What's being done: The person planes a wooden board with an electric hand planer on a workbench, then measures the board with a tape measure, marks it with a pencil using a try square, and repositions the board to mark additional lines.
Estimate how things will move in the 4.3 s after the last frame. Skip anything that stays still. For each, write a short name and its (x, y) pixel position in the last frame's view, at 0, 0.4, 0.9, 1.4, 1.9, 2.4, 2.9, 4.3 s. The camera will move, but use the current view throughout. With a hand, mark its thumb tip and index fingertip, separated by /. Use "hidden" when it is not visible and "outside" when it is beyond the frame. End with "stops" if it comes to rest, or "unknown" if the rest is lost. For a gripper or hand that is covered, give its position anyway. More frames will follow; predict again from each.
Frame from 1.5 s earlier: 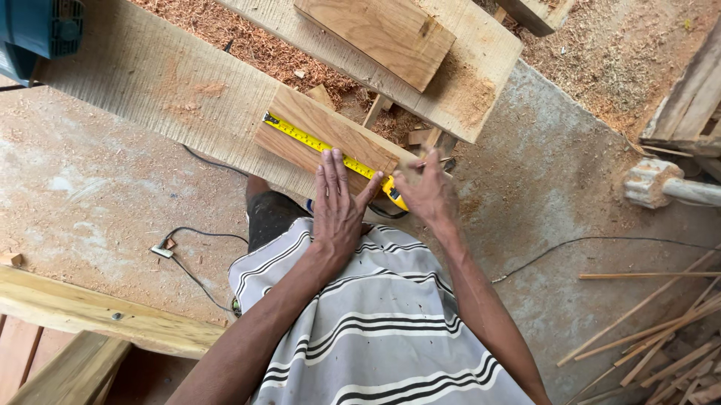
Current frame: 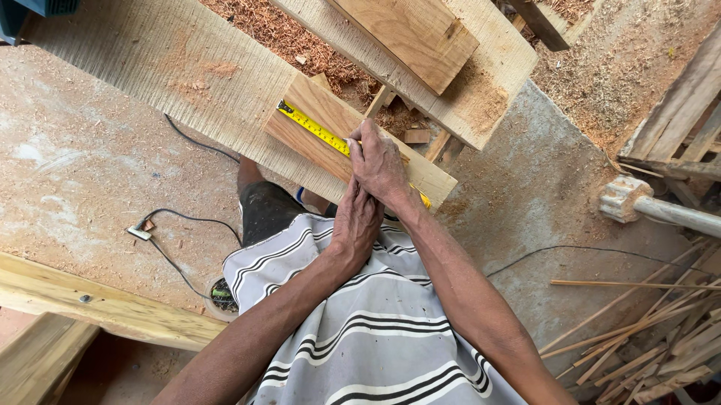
yellow tape measure: (420, 199) (424, 201) (420, 188) (357, 68) outside outside stops
steel try square with black handle: hidden hidden outside outside outside outside (304, 108) (294, 122)
short yellow pencil: (355, 142) (357, 144) (371, 157) (387, 172) (404, 189) (418, 213) hidden hidden
left hand: (372, 222)/(381, 186) (373, 221)/(381, 186) (374, 196)/(390, 161) (356, 85)/(346, 40) outside outside (321, 24)/(335, 16) (311, 71)/(341, 68)
right hand: (351, 141)/(359, 136) (355, 139)/(360, 138) (412, 204)/(432, 180) (344, 100)/(375, 90) (398, 183)/(406, 171) (410, 207)/(413, 204) (320, 161)/(298, 163) (311, 145)/(300, 151)

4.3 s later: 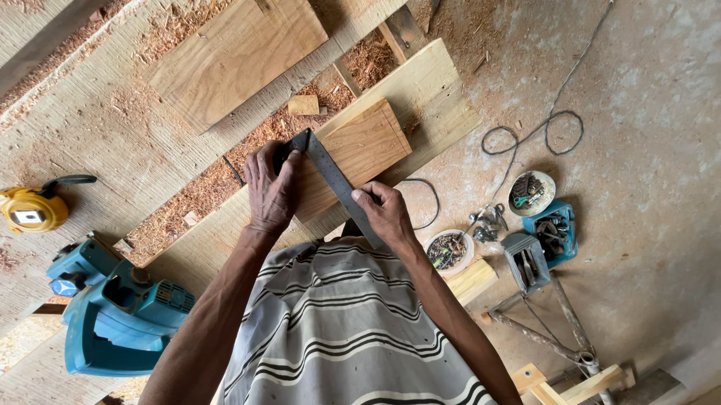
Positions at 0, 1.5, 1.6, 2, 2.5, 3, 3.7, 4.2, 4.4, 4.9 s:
yellow tape measure: (34, 210) (34, 210) (34, 210) (34, 210) (34, 210) (34, 210) (29, 199) (333, 243) (320, 224) (301, 178)
short wooden board with wavy grain: (347, 158) (347, 158) (347, 158) (347, 158) (347, 158) (341, 155) (363, 164) (358, 170) stops
steel try square with black handle: (331, 173) (338, 171) (337, 170) (342, 173) (307, 200) (80, 122) (92, 117) stops
short yellow pencil: hidden (335, 147) (332, 146) (388, 197) (369, 212) (338, 137) (415, 162) (411, 159) (410, 158) (406, 155)
left hand: (294, 169)/(299, 147) (344, 187)/(300, 152) (347, 186)/(300, 153) (344, 187)/(301, 154) (255, 202)/(238, 178) (108, 171)/(69, 171) (65, 196)/(27, 193) (341, 255)/(333, 210) (340, 227)/(333, 211) (323, 169)/(312, 173)
right hand: (353, 193)/(355, 198) (335, 143)/(337, 135) (326, 142)/(332, 138) (391, 199)/(385, 197) (368, 222)/(362, 215) (358, 187)/(327, 131) (370, 179)/(403, 158) (349, 236)/(343, 228) (381, 216)/(381, 215) (380, 153)/(383, 152)

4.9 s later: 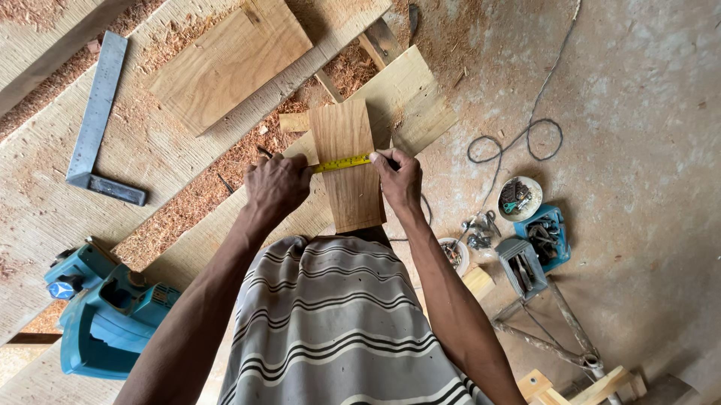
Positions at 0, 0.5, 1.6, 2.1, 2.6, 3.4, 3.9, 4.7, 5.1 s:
yellow tape measure: (293, 174) (305, 172) (293, 172) (304, 173) (302, 174) (305, 171) (305, 172) (306, 173) (278, 178)
short yellow pencil: (391, 149) (390, 164) (363, 185) (361, 185) (362, 183) (363, 184) (361, 187) (357, 180) (356, 179)
left hand: (313, 165)/(303, 171) (320, 169)/(319, 169) (308, 167)/(312, 170) (312, 165)/(321, 165) (306, 165)/(310, 169) (311, 165)/(314, 169) (314, 171)/(319, 169) (313, 170)/(320, 167) (290, 171)/(296, 173)
right hand: (366, 147)/(370, 148) (391, 173)/(392, 157) (361, 188)/(365, 185) (359, 188)/(364, 186) (360, 185)/(365, 183) (360, 184)/(365, 184) (354, 182)/(362, 185) stops

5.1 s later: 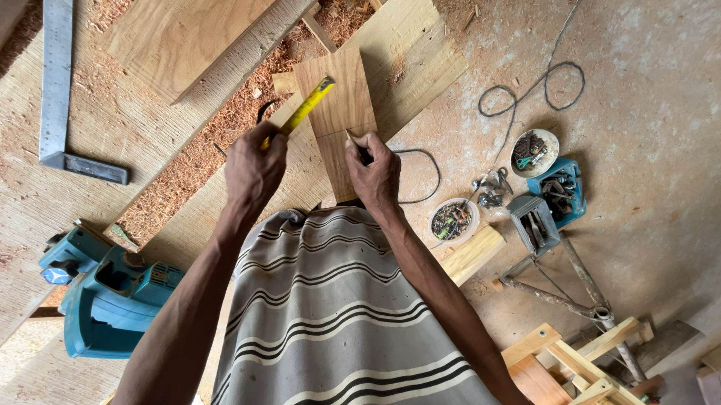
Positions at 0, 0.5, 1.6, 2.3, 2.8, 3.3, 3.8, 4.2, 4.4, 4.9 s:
yellow tape measure: (266, 144) (240, 199) (215, 224) (198, 214) (227, 185) (287, 201) (250, 183) (233, 196) (224, 188) (258, 216)
short wooden board with wavy grain: (340, 124) (340, 124) outside outside stops
short wooden board with a dark knot: (188, 32) (188, 32) (188, 32) (191, 26) (344, 120) (335, 126) (323, 127) (323, 141) (315, 138) (325, 134)
short yellow pencil: (353, 141) (351, 137) hidden hidden hidden hidden (417, 94) (413, 95) (411, 95) (406, 96)
left hand: (278, 135)/(285, 137) (252, 188)/(255, 185) (215, 212)/(220, 204) (200, 199)/(210, 194) (236, 174)/(243, 167) (300, 193)/(303, 190) (255, 172)/(267, 173) (233, 164)/(241, 164) (226, 168)/(234, 162) (259, 189)/(272, 185)
right hand: (347, 142)/(355, 151) (347, 142)/(357, 150) outside (232, 78)/outside (358, 123)/(369, 128) (381, 112)/(403, 69) (395, 113)/(400, 102) (385, 70)/(402, 99) (366, 64)/(392, 89) (392, 118)/(393, 96)

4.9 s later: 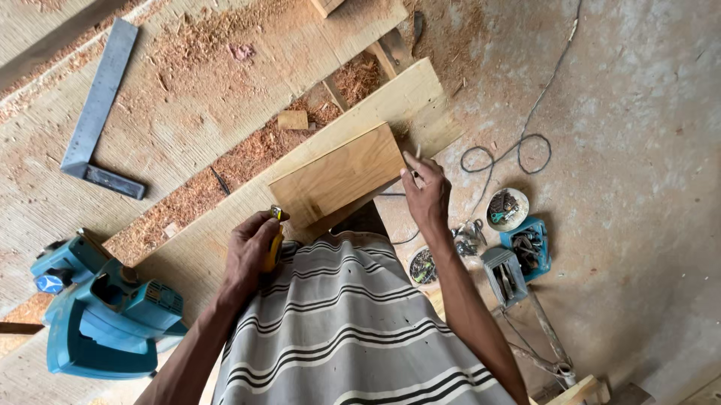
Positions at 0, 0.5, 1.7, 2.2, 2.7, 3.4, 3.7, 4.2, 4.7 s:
yellow tape measure: (270, 245) (280, 265) (250, 218) (245, 235) (244, 235) (245, 233) (247, 232) (254, 229) (258, 228)
short yellow pencil: (417, 155) hidden hidden (295, 215) (295, 214) (293, 215) (295, 215) (362, 185) (360, 185)
left hand: (276, 220)/(287, 217) (291, 269)/(285, 260) (272, 213)/(271, 208) (276, 219)/(275, 216) stops
right hand: (403, 171)/(405, 153) (304, 263)/(298, 254) (355, 180)/(354, 162) (298, 217)/(298, 210) (298, 216)/(298, 209) (294, 216)/(296, 210) (296, 216)/(298, 211) (359, 186)/(365, 180) (357, 186)/(362, 182)

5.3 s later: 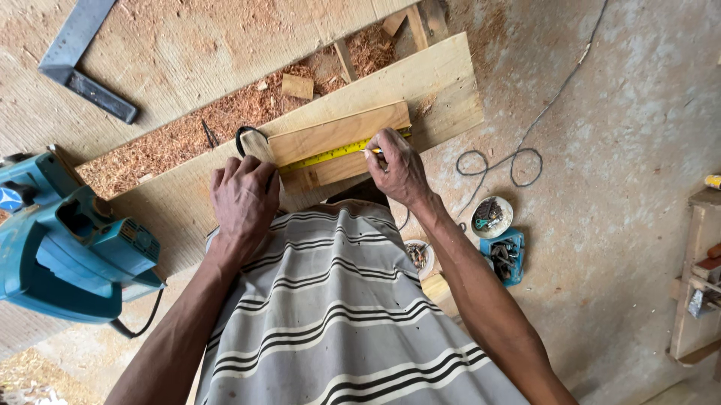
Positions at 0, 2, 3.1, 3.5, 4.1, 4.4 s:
yellow tape measure: (261, 173) hidden outside stops
steel try square with black handle: (85, 20) (85, 20) (326, 135) (327, 127) stops
short yellow pencil: (373, 151) (459, 206) hidden hidden hidden hidden
right hand: (368, 152)/(375, 148) (457, 206)/(454, 193) (354, 188)/(349, 186) (351, 179)/(346, 182) stops

